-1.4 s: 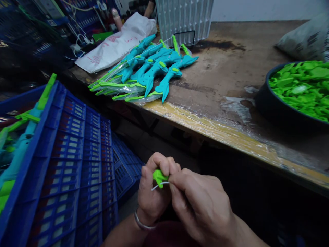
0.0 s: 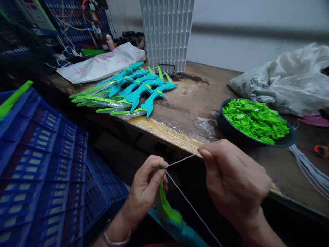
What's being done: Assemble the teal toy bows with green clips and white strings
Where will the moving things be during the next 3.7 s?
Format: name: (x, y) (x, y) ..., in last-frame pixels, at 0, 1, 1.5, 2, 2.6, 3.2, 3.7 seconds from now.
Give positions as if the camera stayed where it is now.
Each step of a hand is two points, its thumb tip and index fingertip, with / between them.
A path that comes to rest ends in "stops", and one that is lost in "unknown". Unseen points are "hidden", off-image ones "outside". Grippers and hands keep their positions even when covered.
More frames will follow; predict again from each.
teal toy bow with green limbs: (188, 233) (197, 233) (201, 234) (201, 237) (201, 239) (200, 236) (200, 236)
white string: (180, 189) (205, 218) (196, 207) (193, 211) (195, 211) (177, 187) (179, 188)
left hand: (164, 171)/(169, 170) (170, 170)/(172, 175) (170, 172)/(174, 175) (168, 170)/(168, 179) (170, 171)/(171, 176) (170, 171)/(170, 178) (170, 169)/(171, 178)
right hand: (196, 153)/(194, 162) (172, 179)/(169, 181) (177, 170)/(178, 174) (175, 174)/(177, 180) (178, 174)/(177, 177) (178, 175)/(175, 177) (185, 174)/(183, 181)

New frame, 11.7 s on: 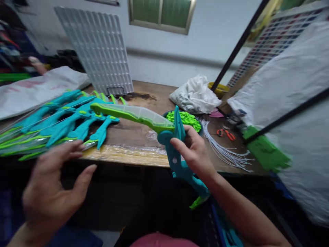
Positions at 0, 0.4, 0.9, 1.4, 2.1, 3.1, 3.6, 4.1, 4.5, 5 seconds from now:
teal toy bow with green limbs: (185, 172) (178, 170) (135, 145) (128, 159) (136, 153) (138, 166) (140, 168) (130, 162) (106, 155) (75, 163)
small green clip: hidden hidden hidden hidden (152, 149) (143, 165) (144, 170) (132, 164) (100, 158) hidden
right hand: (170, 138)/(173, 133) (164, 116)/(167, 115) (184, 111)/(183, 112) (181, 128)/(183, 127) (151, 151)/(152, 147) (150, 166)/(145, 164) (148, 167)/(146, 161) (159, 151)/(158, 148) (180, 127)/(180, 126) (177, 127)/(178, 128)

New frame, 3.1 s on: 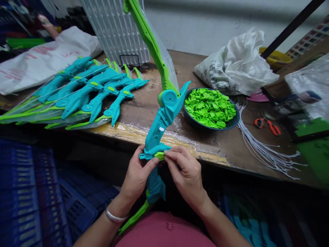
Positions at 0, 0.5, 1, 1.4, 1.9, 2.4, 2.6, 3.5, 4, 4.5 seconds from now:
teal toy bow with green limbs: (154, 154) (156, 157) (145, 148) (116, 140) (79, 148) (80, 149) (107, 152) (136, 176) (141, 175) (152, 176)
small green clip: (160, 156) (160, 160) (147, 150) (108, 142) hidden hidden hidden hidden hidden hidden
small green clip: hidden hidden hidden hidden hidden hidden (205, 110) (145, 176) (149, 175) (158, 173)
left hand: (159, 157)/(153, 148) (160, 160)/(154, 153) (146, 151)/(142, 145) (113, 133)/(122, 129) (77, 130)/(103, 123) (80, 136)/(93, 127) (94, 140)/(117, 134) (125, 178)/(143, 163) (131, 177)/(145, 164) (149, 171)/(154, 164)
right hand: (168, 158)/(162, 156) (165, 158)/(163, 150) (179, 139)/(178, 134) (205, 110)/(206, 109) (202, 110)/(202, 112) (208, 108)/(206, 107) (202, 109)/(202, 108) (149, 188)/(146, 188) (139, 204)/(149, 182) (150, 190)/(155, 185)

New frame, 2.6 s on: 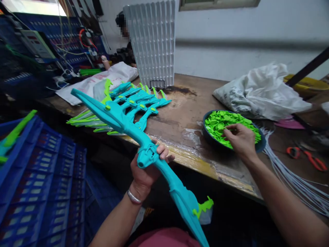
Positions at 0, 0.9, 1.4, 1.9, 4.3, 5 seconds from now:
teal toy bow with green limbs: (148, 155) (167, 180) (171, 180) (177, 184) (203, 219) (189, 224)
small green clip: hidden hidden hidden hidden (202, 225) (188, 232)
small green clip: (227, 131) (174, 181) (176, 182) (182, 182) hidden hidden
left hand: (142, 144)/(155, 142) (161, 178)/(171, 170) (165, 179)/(172, 172) (176, 178)/(178, 174) (207, 228)/(203, 214) (194, 228)/(189, 220)
right hand: (224, 130)/(223, 129) (176, 193)/(175, 191) (170, 204)/(176, 188) (175, 197)/(179, 194) unknown

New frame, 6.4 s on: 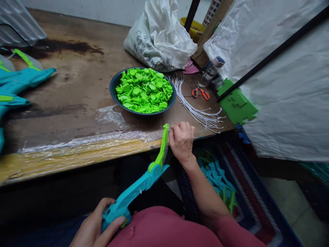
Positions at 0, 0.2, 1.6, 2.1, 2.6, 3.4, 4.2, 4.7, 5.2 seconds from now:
teal toy bow with green limbs: (116, 215) (116, 215) (123, 204) (130, 197) outside hidden hidden hidden outside
white string: (170, 161) (171, 160) (177, 130) hidden hidden hidden hidden hidden hidden
small green clip: (124, 222) (124, 222) (127, 209) (131, 203) hidden hidden hidden hidden hidden
left hand: (124, 215)/(120, 211) (124, 215)/(118, 209) (121, 212)/(118, 192) outside unknown
right hand: (171, 128)/(170, 130) (172, 128)/(170, 130) (177, 133)/(179, 137) unknown

